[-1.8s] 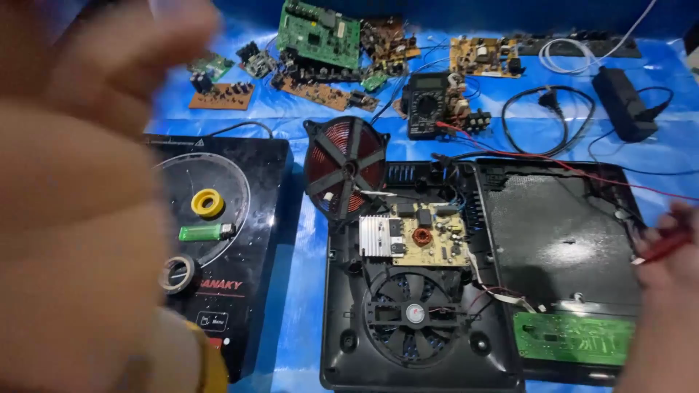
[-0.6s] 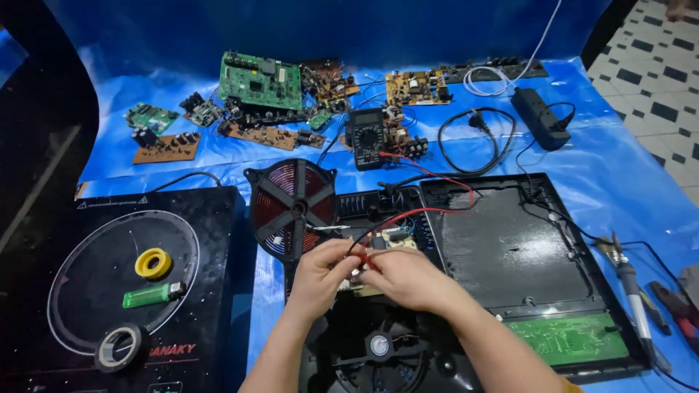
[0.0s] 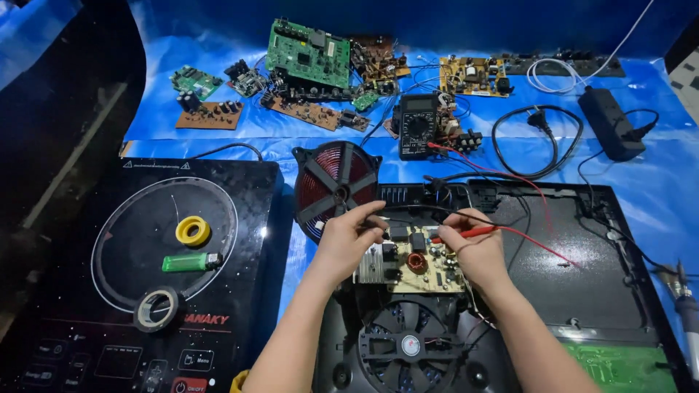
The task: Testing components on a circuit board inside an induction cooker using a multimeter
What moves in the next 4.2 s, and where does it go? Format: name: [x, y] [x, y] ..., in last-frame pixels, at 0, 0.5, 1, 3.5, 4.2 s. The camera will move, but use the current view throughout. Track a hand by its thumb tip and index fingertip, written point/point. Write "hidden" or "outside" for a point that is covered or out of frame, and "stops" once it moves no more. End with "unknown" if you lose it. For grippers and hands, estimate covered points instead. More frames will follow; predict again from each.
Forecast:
red test probe with lead: [467, 233] [438, 211] [388, 346] hidden [444, 232]
black test probe with lead: [374, 218] [394, 201] hidden hidden [387, 222]
left hand: [377, 229]/[381, 203] [394, 198]/[400, 187] [417, 132]/[418, 130] [417, 145]/[415, 132] [391, 228]/[392, 216]
right hand: [437, 227]/[444, 221] [424, 211]/[428, 206] [352, 362]/[351, 338] unknown

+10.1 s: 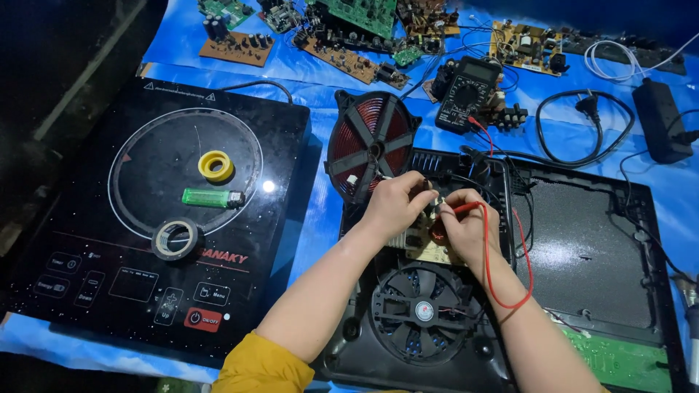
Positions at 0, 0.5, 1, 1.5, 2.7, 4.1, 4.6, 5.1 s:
black test probe with lead: [424, 186] [423, 187] [419, 181] [419, 183] [423, 191] [426, 199] stops
left hand: [432, 192]/[429, 187] [432, 190]/[429, 187] [429, 185]/[426, 181] [426, 183]/[427, 177] [432, 193]/[431, 189] [435, 202]/[432, 197] stops
right hand: [443, 206]/[447, 201] [446, 203]/[450, 195] [443, 202]/[447, 197] [433, 209]/[439, 205] [436, 213]/[435, 208] [434, 215]/[431, 207] [436, 217]/[433, 208] [437, 221]/[431, 211]

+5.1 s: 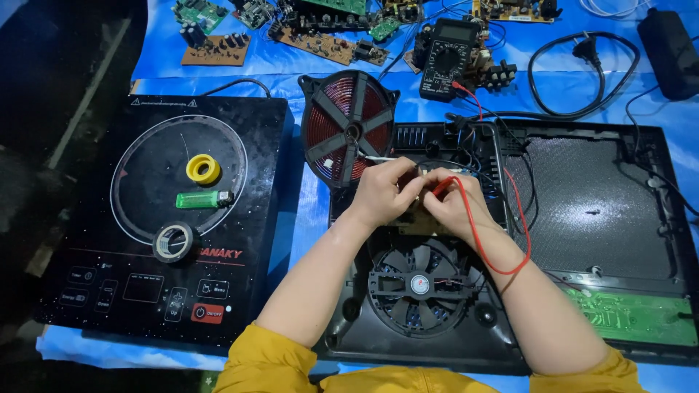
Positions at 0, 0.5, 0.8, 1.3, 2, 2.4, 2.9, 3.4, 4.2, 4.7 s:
red test probe with lead: [440, 187] [437, 188] [437, 186] [441, 187] [444, 181] [448, 177] [446, 176] [449, 175] [444, 178] [445, 179]
black test probe with lead: [413, 174] [401, 166] [401, 165] [408, 166] [437, 207] [435, 205] [432, 206] [428, 200] stops
left hand: [421, 175]/[419, 175] [412, 168]/[410, 168] [411, 168]/[409, 166] [418, 170]/[414, 167] [443, 212]/[436, 205] [446, 208]/[435, 205] [442, 210]/[430, 206] [438, 206]/[428, 202] [437, 210]/[427, 207] [435, 204]/[429, 196]
right hand: [427, 194]/[420, 185] [421, 192]/[420, 187] [419, 191]/[421, 186] [423, 192]/[422, 185] [423, 190]/[424, 185] [431, 174]/[424, 184] stops

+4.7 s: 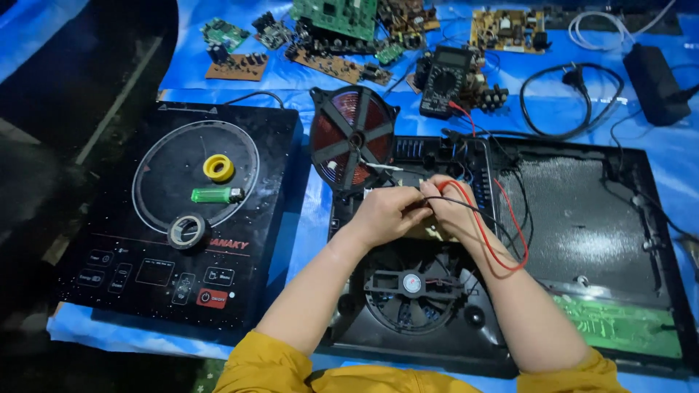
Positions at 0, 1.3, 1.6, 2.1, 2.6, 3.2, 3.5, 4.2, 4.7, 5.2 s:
red test probe with lead: [439, 188] [458, 174] [452, 176] [448, 177] [448, 174] [459, 176] [458, 179] [456, 181] [456, 183] [465, 184]
black test probe with lead: [417, 203] [420, 154] [416, 160] [418, 162] [415, 164] [413, 160] [416, 163] stops
left hand: [428, 208]/[422, 200] [424, 159]/[424, 149] [424, 163]/[419, 156] [424, 166]/[420, 159] [424, 167]/[421, 159] [424, 165]/[421, 158] [425, 166]/[423, 160] stops
right hand: [422, 184]/[423, 197] [456, 166]/[459, 163] [453, 166]/[454, 168] [445, 169]/[449, 169] [437, 177]/[441, 172] [450, 176]/[453, 172] [449, 177]/[453, 173] [446, 178]/[448, 175] [442, 179]/[442, 176] [463, 177]/[463, 174]

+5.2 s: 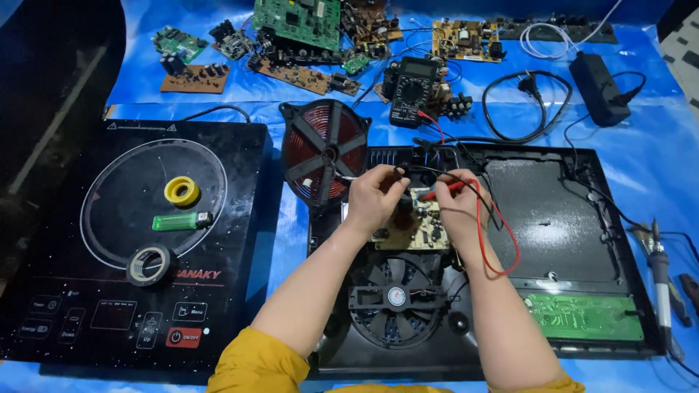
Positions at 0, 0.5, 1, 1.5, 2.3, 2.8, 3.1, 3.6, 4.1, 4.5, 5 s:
black test probe with lead: [395, 175] [400, 181] [415, 173] [404, 161] [410, 164] [421, 184] [421, 187] [417, 183] [410, 181] stops
left hand: [405, 178]/[403, 173] [411, 179]/[411, 173] [416, 177]/[421, 167] [409, 167]/[411, 155] [416, 169]/[416, 157] [430, 188]/[430, 176] [431, 191]/[432, 181] [425, 187]/[425, 176] [417, 183]/[418, 176] stops
right hand: [439, 185]/[440, 181] [435, 186]/[436, 182] [431, 186]/[433, 181] stops

